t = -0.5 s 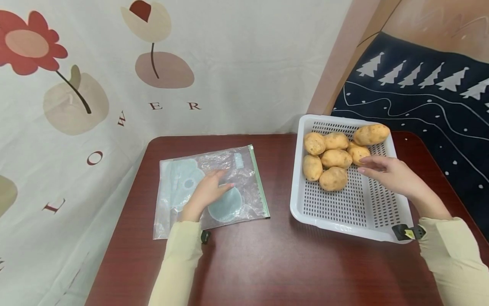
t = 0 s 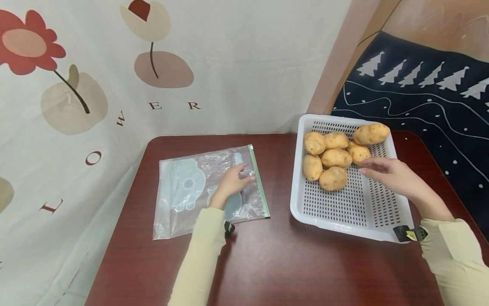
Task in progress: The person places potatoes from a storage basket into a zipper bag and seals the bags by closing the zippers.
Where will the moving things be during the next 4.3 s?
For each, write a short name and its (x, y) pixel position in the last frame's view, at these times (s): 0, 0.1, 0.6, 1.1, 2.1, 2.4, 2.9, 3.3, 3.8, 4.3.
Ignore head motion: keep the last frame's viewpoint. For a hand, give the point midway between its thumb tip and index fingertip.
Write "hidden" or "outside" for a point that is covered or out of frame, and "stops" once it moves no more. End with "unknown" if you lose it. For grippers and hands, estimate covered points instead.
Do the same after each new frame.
clear zipper bag with green seal: (211, 190) (211, 190) (211, 190) (211, 190) (210, 188) (214, 185) (218, 180) (222, 176) (228, 173) (238, 173)
left hand: (244, 170) (246, 169) (251, 169) (251, 171) (246, 176) (247, 172) (249, 163) (250, 160) (251, 157) (259, 158)
right hand: (355, 167) (354, 167) (351, 169) (347, 169) (340, 170) (336, 167) (322, 159) (307, 147) (284, 151) (271, 157)

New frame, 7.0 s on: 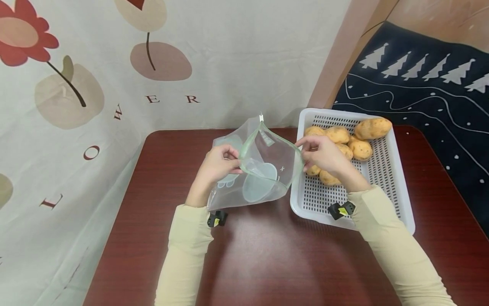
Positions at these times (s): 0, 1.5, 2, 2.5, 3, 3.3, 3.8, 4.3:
clear zipper bag with green seal: (249, 167) (246, 168) (232, 168) (231, 168) (228, 168) stops
right hand: (293, 152) (288, 155) (287, 156) (288, 152) (298, 145) (307, 141) (326, 142) (339, 150)

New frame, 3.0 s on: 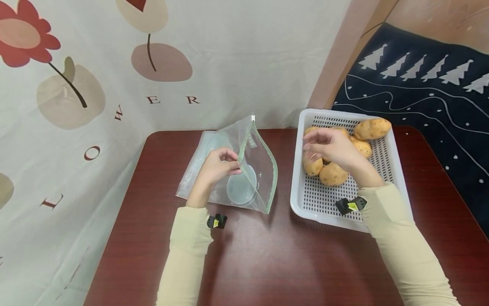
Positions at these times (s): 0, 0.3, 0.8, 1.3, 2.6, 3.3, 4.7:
right hand: (298, 145) (307, 141) (325, 142) (338, 150) (337, 164) (335, 166) (334, 167)

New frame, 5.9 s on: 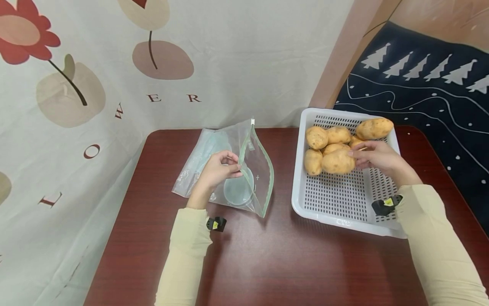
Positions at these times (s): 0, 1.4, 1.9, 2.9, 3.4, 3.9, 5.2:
clear zipper bag with green seal: (225, 168) (226, 167) (226, 167) (228, 168) (228, 173) (227, 178) (225, 184)
oval yellow potato: (338, 162) (318, 146) (302, 147) (277, 158) (276, 159) (274, 159) (269, 161)
left hand: (233, 165) (236, 164) (237, 164) (244, 164) stops
right hand: (344, 152) (324, 133) (308, 136) (282, 147) (279, 149) (277, 148) (266, 151)

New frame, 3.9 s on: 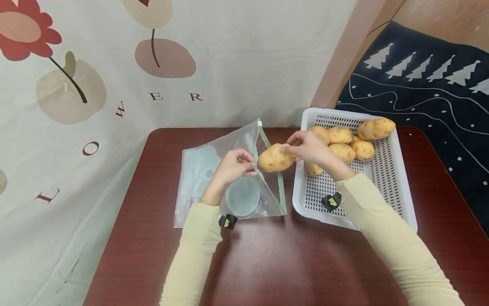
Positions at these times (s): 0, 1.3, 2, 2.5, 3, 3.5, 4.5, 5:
oval yellow potato: (276, 158) (271, 160) (257, 166) (238, 192) stops
right hand: (278, 148) (268, 150) (263, 152) (262, 154) (266, 150) (277, 144) (307, 134) (320, 132)

